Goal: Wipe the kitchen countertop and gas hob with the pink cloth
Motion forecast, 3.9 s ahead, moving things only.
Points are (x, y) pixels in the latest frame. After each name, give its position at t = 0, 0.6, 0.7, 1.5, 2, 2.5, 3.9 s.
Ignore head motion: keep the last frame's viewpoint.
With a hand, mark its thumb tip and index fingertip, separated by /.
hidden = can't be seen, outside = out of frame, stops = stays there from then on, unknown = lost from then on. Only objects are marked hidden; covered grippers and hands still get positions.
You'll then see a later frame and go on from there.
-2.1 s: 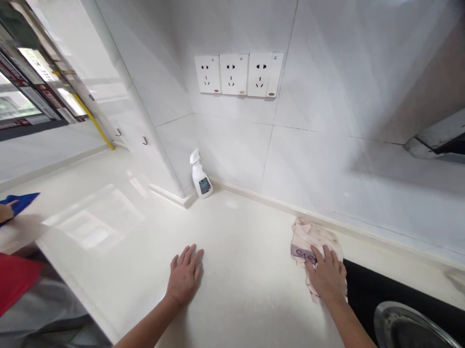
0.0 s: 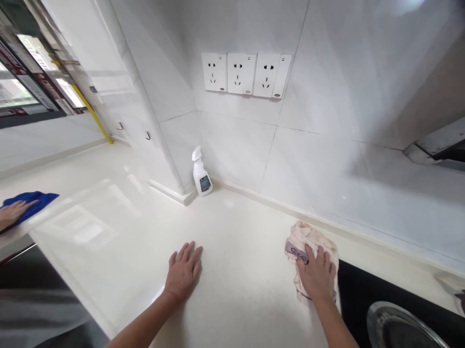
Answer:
pink cloth with purple stripe: (310, 255) (310, 267) (310, 269) (308, 272) (307, 267) (249, 247) (286, 310)
right hand: (301, 259)/(308, 247) (298, 271)/(307, 258) (298, 273)/(306, 261) (297, 278)/(305, 265) (295, 271)/(303, 257) (235, 253)/(242, 235) (274, 321)/(275, 297)

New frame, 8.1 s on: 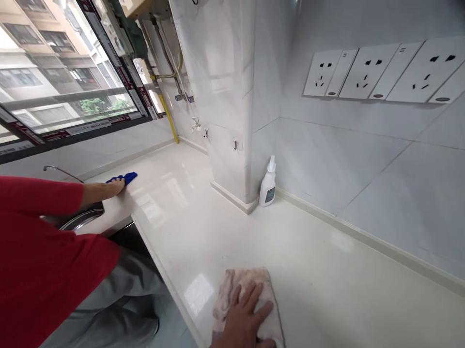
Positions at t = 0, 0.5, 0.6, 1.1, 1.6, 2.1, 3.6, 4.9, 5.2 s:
pink cloth with purple stripe: (246, 307) (198, 227) (202, 220) (276, 279) (278, 338) (231, 260) (307, 345) (403, 331) outside
left hand: (266, 342)/(268, 303) (212, 218)/(204, 210) (218, 209)/(210, 202) (296, 285)/(293, 259) outside/(313, 340) (253, 255)/(246, 240) (272, 275)/(274, 260) (273, 275)/(273, 258) (272, 273)/(272, 257)

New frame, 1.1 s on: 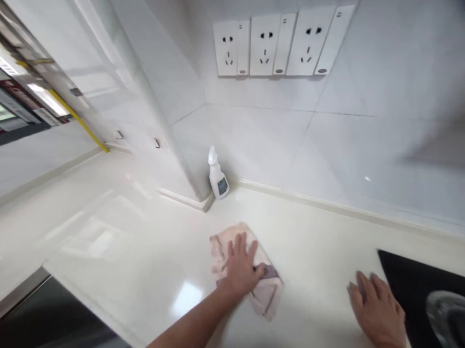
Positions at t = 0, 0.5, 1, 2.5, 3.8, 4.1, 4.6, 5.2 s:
pink cloth with purple stripe: (245, 267) (254, 321) (198, 268) (277, 314) (340, 264) (330, 345) outside (362, 245)
left hand: (261, 266)/(255, 243) outside/(279, 309) (217, 255)/(209, 242) (239, 267)/(240, 251) (239, 266)/(238, 250) (238, 264)/(237, 248) (238, 265)/(237, 249) (239, 268)/(239, 252)
right hand: (353, 287)/(359, 274) (354, 286)/(360, 273) (353, 284)/(359, 272) (355, 282)/(356, 269) (341, 273)/(347, 256) outside outside (357, 248)/(365, 238)

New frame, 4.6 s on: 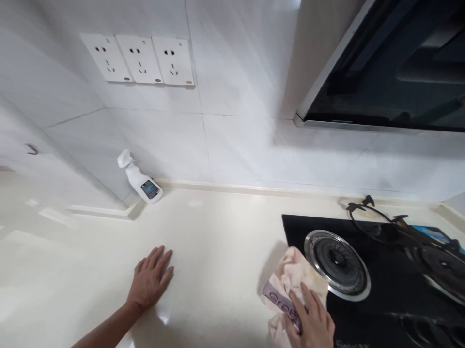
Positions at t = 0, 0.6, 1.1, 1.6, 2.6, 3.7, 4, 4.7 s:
pink cloth with purple stripe: (294, 293) (277, 219) (213, 253) (255, 262) hidden (194, 240) (250, 222) (211, 296)
right hand: (289, 314)/(291, 294) (269, 221)/(276, 212) (200, 266)/(207, 244) (257, 271)/(253, 260) unknown

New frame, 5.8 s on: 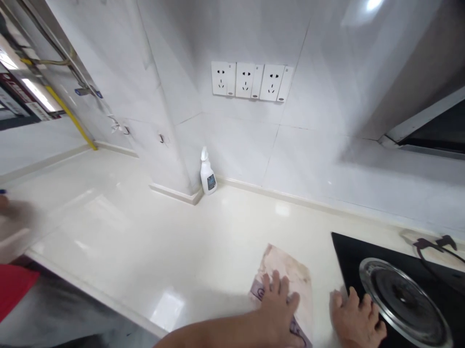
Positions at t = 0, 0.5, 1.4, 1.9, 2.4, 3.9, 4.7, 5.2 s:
pink cloth with purple stripe: (283, 292) (263, 293) (249, 248) (225, 287) (218, 245) (244, 276) (242, 230) (288, 254)
left hand: outside/(301, 295) outside/(276, 296) (255, 265)/(253, 253) (232, 316)/(234, 283) (227, 248)/(221, 230) (245, 305)/(251, 273) (249, 233)/(244, 217) (301, 269)/(295, 243)

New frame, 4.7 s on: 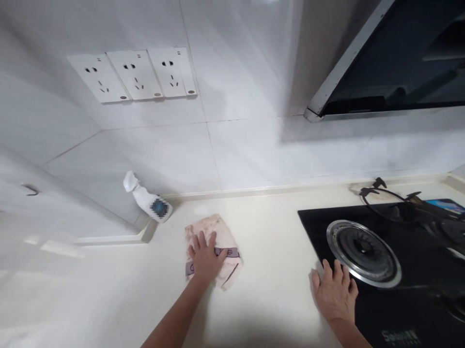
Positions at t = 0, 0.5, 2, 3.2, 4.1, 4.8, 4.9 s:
pink cloth with purple stripe: (213, 251) (265, 257) (176, 303) (237, 252) (275, 265) (270, 291) (270, 291)
left hand: (223, 249)/(213, 234) (281, 266)/(270, 239) (183, 307)/(178, 286) (247, 254)/(242, 234) (287, 280)/(284, 250) (221, 283)/(222, 266) (221, 284)/(222, 266)

